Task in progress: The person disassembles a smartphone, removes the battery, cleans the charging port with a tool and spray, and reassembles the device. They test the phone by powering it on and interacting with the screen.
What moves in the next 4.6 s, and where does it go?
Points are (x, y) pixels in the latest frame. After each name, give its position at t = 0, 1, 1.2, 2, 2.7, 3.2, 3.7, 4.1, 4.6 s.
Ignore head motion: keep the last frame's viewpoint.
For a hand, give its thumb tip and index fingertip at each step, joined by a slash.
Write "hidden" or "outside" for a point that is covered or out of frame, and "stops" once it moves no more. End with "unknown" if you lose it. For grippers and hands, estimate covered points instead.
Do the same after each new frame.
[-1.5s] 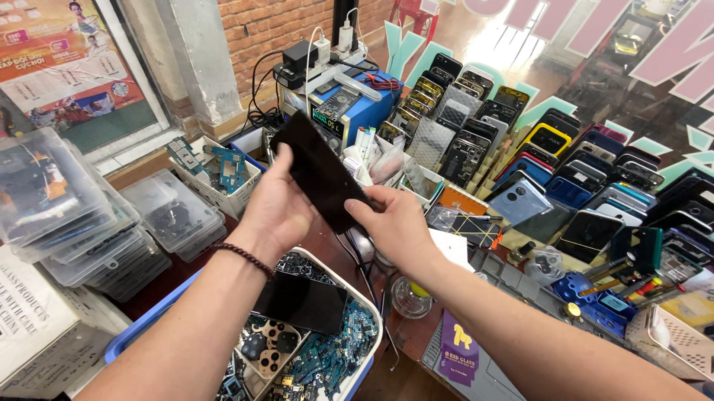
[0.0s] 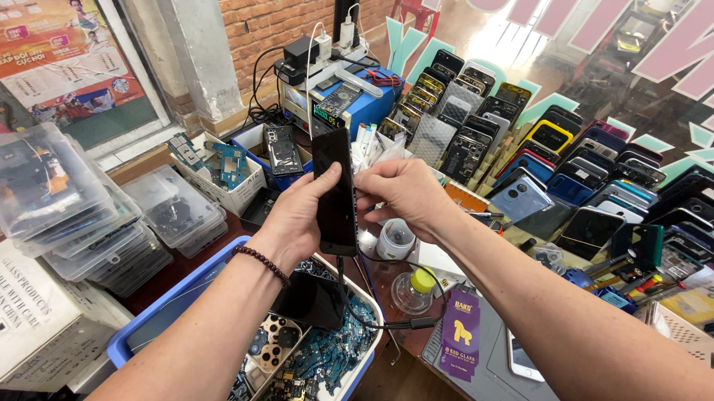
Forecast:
black smartphone with open back: (335, 193) (344, 196) (348, 196) (346, 193) (312, 166) (292, 173) (336, 185) (345, 197) (326, 206)
black charging cable: (415, 323) (416, 326) (416, 328) (412, 331) (383, 303) (386, 292) (409, 314) (402, 322) (392, 321)
left hand: (335, 164)/(342, 170) (346, 179)/(350, 174) (349, 179)/(353, 172) (347, 182)/(351, 174) (304, 148)/(316, 152) (250, 139)/(304, 151) (328, 161)/(338, 156) (344, 169)/(350, 167) (320, 179)/(324, 177)
right hand: (357, 179)/(354, 188) (375, 170)/(370, 177) (378, 170)/(374, 178) (374, 177)/(369, 184) (338, 213)/(335, 198) (335, 220)/(344, 222) (358, 182)/(358, 175) (354, 171)/(351, 171) (330, 178)/(329, 182)

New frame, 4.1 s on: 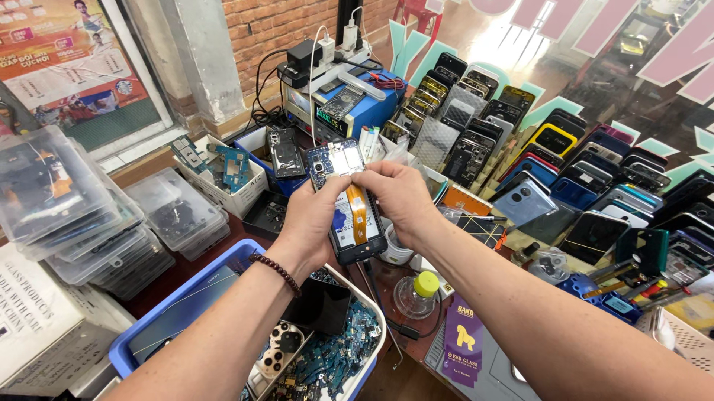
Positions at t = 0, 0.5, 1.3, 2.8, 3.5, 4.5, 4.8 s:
black smartphone with open back: (347, 202) (328, 211) (307, 217) (332, 219) (335, 217) (294, 167) (295, 167)
black charging cable: (405, 330) (394, 329) (390, 334) (411, 336) (412, 337) (378, 277) (379, 279)
left hand: (346, 173)/(352, 171) (322, 184)/(326, 181) (300, 192)/(308, 187) (322, 194)/(330, 190) (327, 192)/(335, 188) (311, 184)/(310, 171) (309, 183)/(305, 171)
right hand: (357, 176)/(353, 175) (332, 182)/(331, 186) (309, 187)/(307, 182) (333, 191)/(331, 188) (344, 189)/(338, 181) (350, 212)/(355, 223) (348, 210)/(352, 220)

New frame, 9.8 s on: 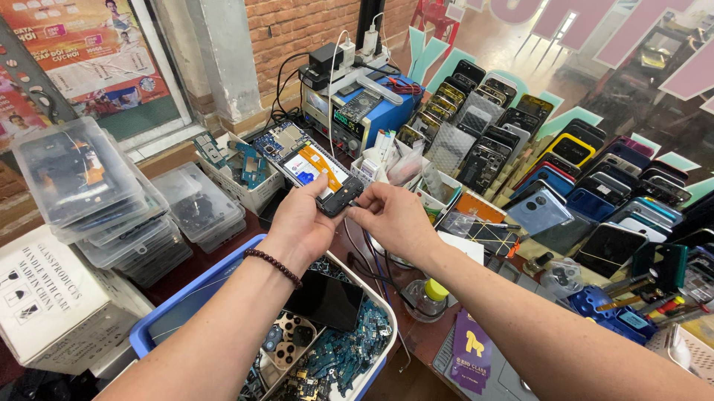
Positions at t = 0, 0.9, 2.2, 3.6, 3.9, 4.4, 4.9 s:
black smartphone with open back: (307, 166) (303, 170) (324, 189) (332, 188) (334, 191) (334, 191) (328, 192)
black charging cable: (385, 280) (380, 280) (415, 322) stops
left hand: (320, 175)/(326, 167) (314, 176)/(318, 170) (300, 171)/(310, 166) (291, 157)/(320, 156) (292, 161)/(319, 159) (291, 161)/(320, 158) (286, 162)/(312, 161)
right hand: (351, 215)/(364, 211) (345, 216)/(360, 211) (367, 182)/(350, 195) (362, 189)/(352, 193) (363, 192)/(353, 196) (362, 190)/(350, 195) (364, 182)/(343, 192)

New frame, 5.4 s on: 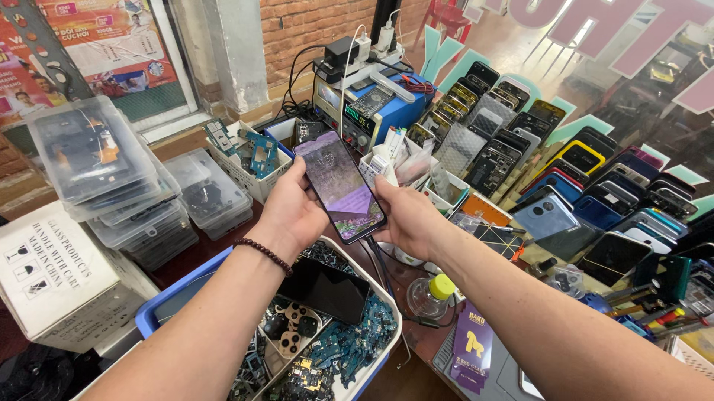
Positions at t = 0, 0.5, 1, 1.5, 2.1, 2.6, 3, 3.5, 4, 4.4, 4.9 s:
black smartphone with open back: (340, 187) (341, 188) (341, 187) (342, 184) (342, 186) (341, 186) (342, 185) (340, 186) (340, 182) (323, 169) (295, 174)
black charging cable: (424, 322) (422, 321) (422, 321) (422, 319) (422, 320) (422, 320) (423, 319) (422, 321) (422, 319) (401, 281) (391, 271)
right hand: (379, 176)/(359, 187) (380, 179)/(359, 189) (375, 182)/(357, 190) (375, 184)/(357, 190) (376, 184)/(356, 189) (360, 214)/(350, 201) (358, 216)/(351, 201) (355, 218)/(349, 202) (366, 196)/(354, 201) (348, 204)/(347, 184) (344, 207)/(345, 211)

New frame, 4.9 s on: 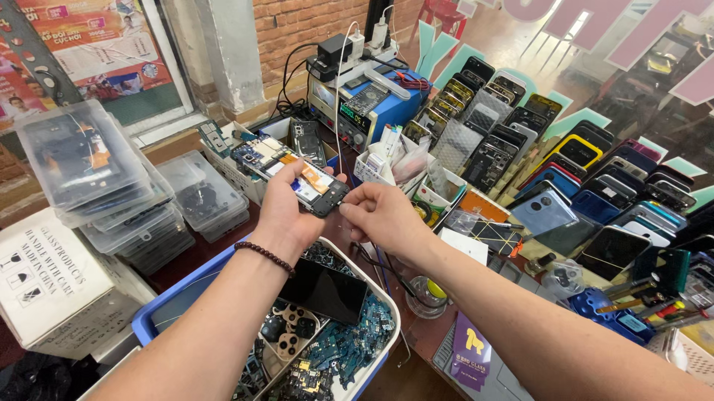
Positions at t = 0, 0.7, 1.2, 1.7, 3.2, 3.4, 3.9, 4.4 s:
black smartphone with open back: (290, 174) (298, 180) (264, 182) (318, 171) (522, 333) (562, 351) (577, 351) (426, 338)
black charging cable: (390, 271) (396, 279) (398, 275) (411, 309) stops
small white cleaning wipe: hidden hidden hidden hidden (594, 323) (649, 326) (711, 347) (666, 339)
left hand: (299, 161)/(313, 163) (306, 162)/(321, 168) (265, 162)/(292, 169) (297, 153)/(334, 143) (531, 330)/(530, 331) (562, 347)/(560, 346) (577, 349)/(560, 337) (674, 346)/(668, 332)
right hand: (341, 207)/(343, 211) (341, 211)/(348, 218) (347, 206)/(350, 208) (378, 177)/(384, 160) (596, 332)/(602, 317) (646, 332)/(654, 319) outside (685, 351)/(680, 328)

